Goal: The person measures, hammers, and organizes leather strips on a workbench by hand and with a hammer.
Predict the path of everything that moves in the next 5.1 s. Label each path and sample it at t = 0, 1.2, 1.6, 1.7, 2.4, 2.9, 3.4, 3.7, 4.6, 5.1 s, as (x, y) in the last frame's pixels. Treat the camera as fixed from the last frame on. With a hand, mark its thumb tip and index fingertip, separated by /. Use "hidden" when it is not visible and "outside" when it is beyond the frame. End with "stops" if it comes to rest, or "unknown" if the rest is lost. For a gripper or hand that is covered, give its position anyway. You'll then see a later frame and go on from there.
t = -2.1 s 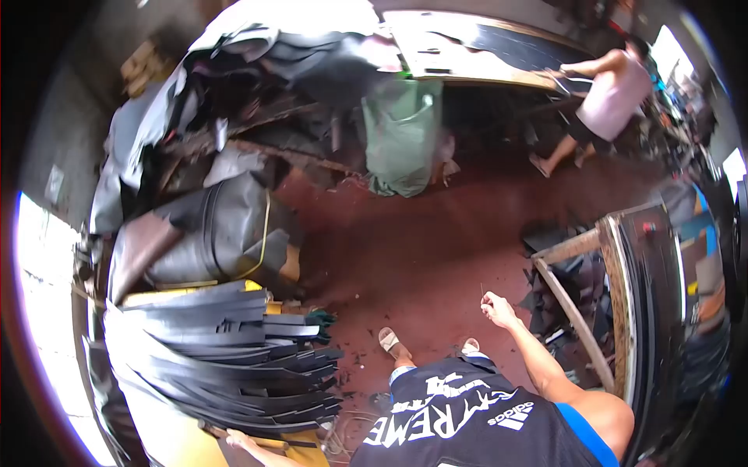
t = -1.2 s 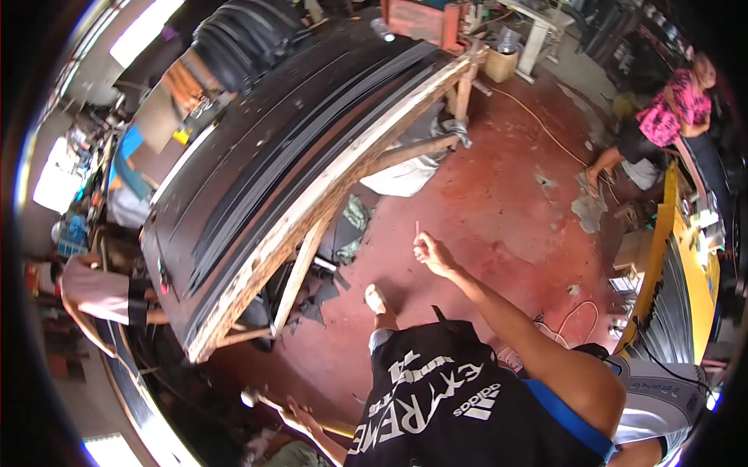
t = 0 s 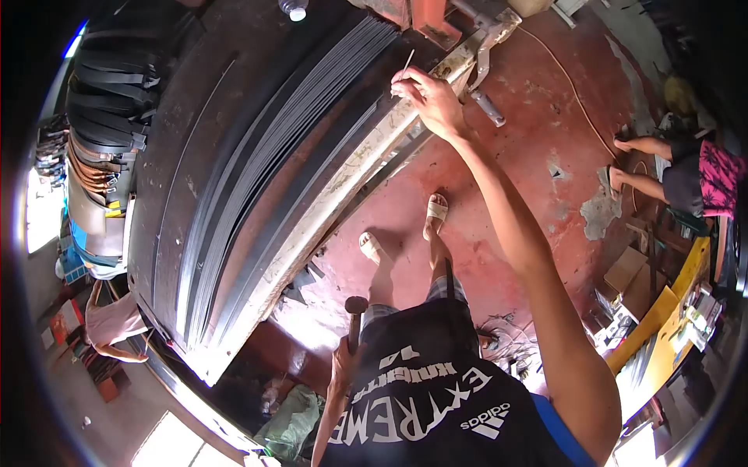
wooden-handled hammer: (354, 329) (362, 280) (338, 198) (338, 145) (353, 121) (357, 119) (357, 119) (358, 120) (337, 199) (356, 286)
long thin nail: (408, 62) (386, 90) stops
left hand: (364, 344)/(352, 340) (372, 301)/(358, 291) (355, 218)/(337, 208) (355, 175)/(332, 161) (364, 150)/(343, 132) (369, 150)/(347, 130) (368, 150)/(346, 130) (369, 149)/(348, 131) (352, 227)/(334, 212) (365, 298)/(355, 292)
right hand: (401, 86)/(396, 81) (393, 99)/(387, 94) (394, 100)/(387, 95) (394, 101)/(387, 95) (395, 102)/(387, 98) (394, 104)/(387, 97) (394, 103)/(388, 98) (394, 102)/(388, 98) (416, 109)/(411, 93) (388, 98)/(388, 93)

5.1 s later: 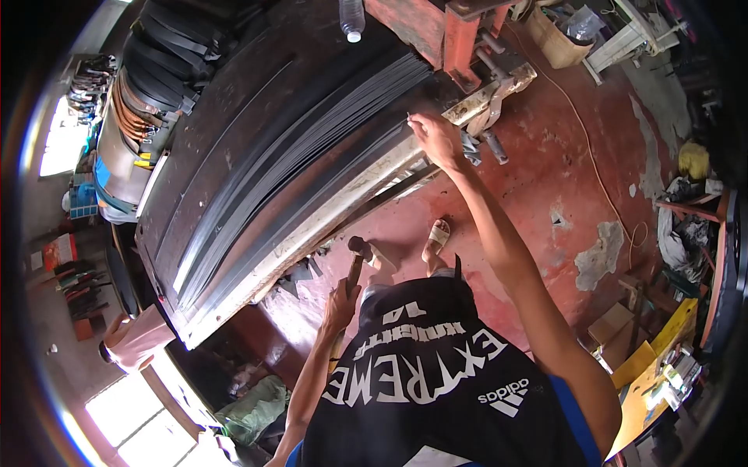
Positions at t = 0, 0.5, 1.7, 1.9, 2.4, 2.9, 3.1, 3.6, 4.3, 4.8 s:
wooden-handled hammer: (353, 276) (360, 261) outside hidden hidden hidden hidden hidden hidden hidden
left hand: (358, 286)/(350, 281) (362, 279)/(356, 262) outside/(514, 466) outside (435, 435)/(434, 433) (363, 380)/(363, 381) (263, 319)/(251, 310) (239, 278)/(230, 265) (239, 285)/(232, 273) (230, 297)/(219, 283)
right hand: (412, 124)/(413, 120) (459, 218)/(463, 217) (410, 394)/(407, 385) (393, 377)/(388, 369) (423, 310)/(421, 301) (353, 219)/(348, 212) (352, 166)/(334, 158) (356, 163)/(350, 158) (350, 175)/(352, 170) (345, 187)/(327, 171)

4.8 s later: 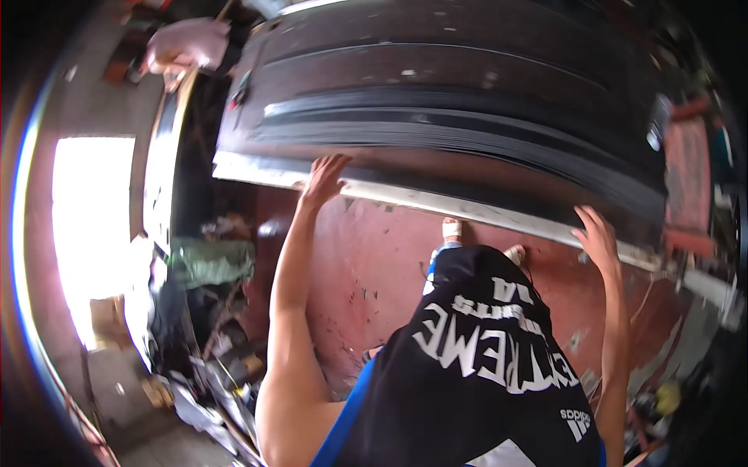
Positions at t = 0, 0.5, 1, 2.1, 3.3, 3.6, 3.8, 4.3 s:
black leather strip marked L: (438, 46) (438, 46) (438, 46) (450, 63) (447, 196) (434, 191) (432, 190) (427, 184)
left hand: (344, 182)/(350, 159) (348, 168)/(353, 143) (375, 188)/(384, 168) (331, 62)/(337, 51) (261, 161)/(257, 161) (277, 163)/(271, 160) stops
right hand: (577, 232)/(579, 207) (573, 237)/(575, 206) (574, 230)/(574, 208) (552, 74)/(548, 63) (582, 217)/(577, 207) (587, 222)/(583, 211) (588, 222)/(586, 212) (588, 223)/(592, 217)

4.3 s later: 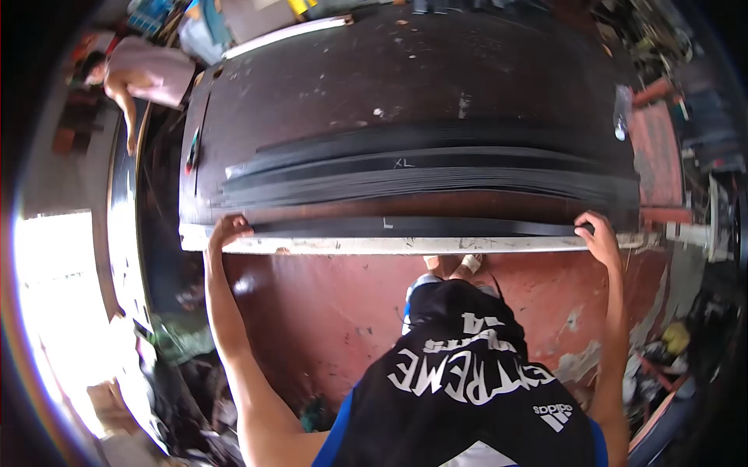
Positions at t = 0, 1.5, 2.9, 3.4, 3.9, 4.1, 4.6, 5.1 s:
black leather strip marked L: (415, 225) (451, 174) (447, 231) (616, 244) (598, 228) (599, 227) stops
short stack of black leather strips: (415, 231) (415, 231) (423, 232) (571, 220) (577, 215) (581, 216) (588, 217) (593, 218)
left hand: (251, 232)/(245, 228) (251, 201)/(242, 202) (276, 210)/(273, 200) (584, 238)/(594, 217) (588, 231)/(603, 215) (592, 232)/(604, 216) (596, 231)/(610, 217) (600, 231)/(615, 218)
right hand: (579, 232)/(581, 226) (590, 181)/(597, 178) (555, 238)/(554, 220) (586, 267)/(589, 264) (601, 251)/(603, 249) (603, 249)/(604, 248) stops

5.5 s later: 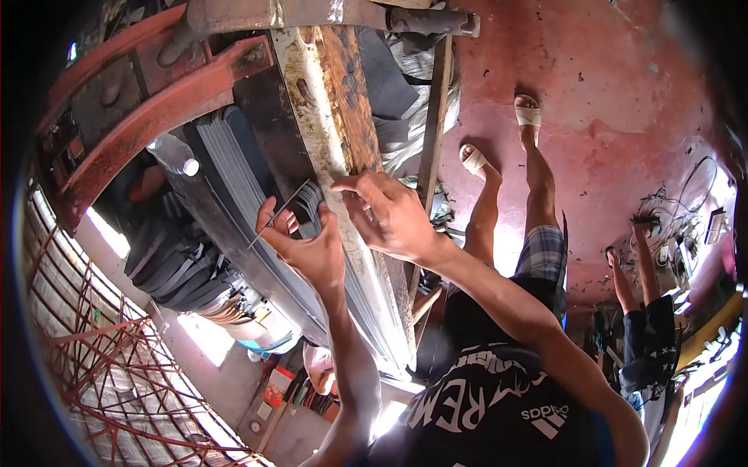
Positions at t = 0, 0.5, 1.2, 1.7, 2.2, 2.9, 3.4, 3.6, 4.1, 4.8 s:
left hand: (327, 207)/(274, 201) (324, 205)/(271, 200) (316, 202)/(266, 204) (320, 203)/(273, 204) (317, 206)/(268, 205) (322, 209)/(281, 208) (316, 203)/(298, 207) (321, 191)/(296, 202) (321, 197)/(297, 206) (316, 198)/(276, 202)

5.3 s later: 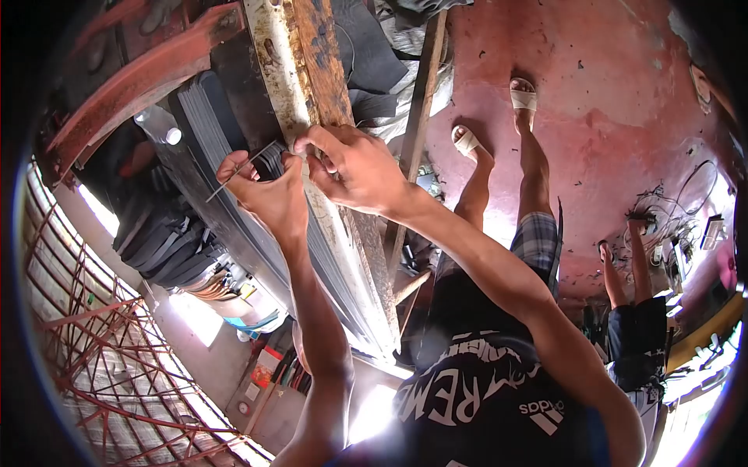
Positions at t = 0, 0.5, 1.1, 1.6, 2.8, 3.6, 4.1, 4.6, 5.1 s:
black leather strip marked L: (264, 170) (267, 171) (268, 173) (276, 156) (358, 293) (379, 325) (373, 347) stops
short stack of black leather strips: (273, 163) (276, 163) (273, 170) (280, 156) (361, 293) (381, 326) (375, 348) stops
left hand: (290, 152)/(247, 155) (289, 155)/(244, 150) (289, 159)/(268, 156) (291, 152)/(274, 149) (356, 297)/(352, 292) (381, 349)/(378, 345) (381, 346)/(378, 343) (380, 351)/(379, 350) (381, 352)/(378, 351)
right hand: (319, 164)/(307, 143) (315, 167)/(305, 148) (282, 144)/(262, 145) (278, 152)/(260, 146) (338, 286)/(323, 285) (340, 279)/(322, 272) (374, 351)/(362, 349) stops

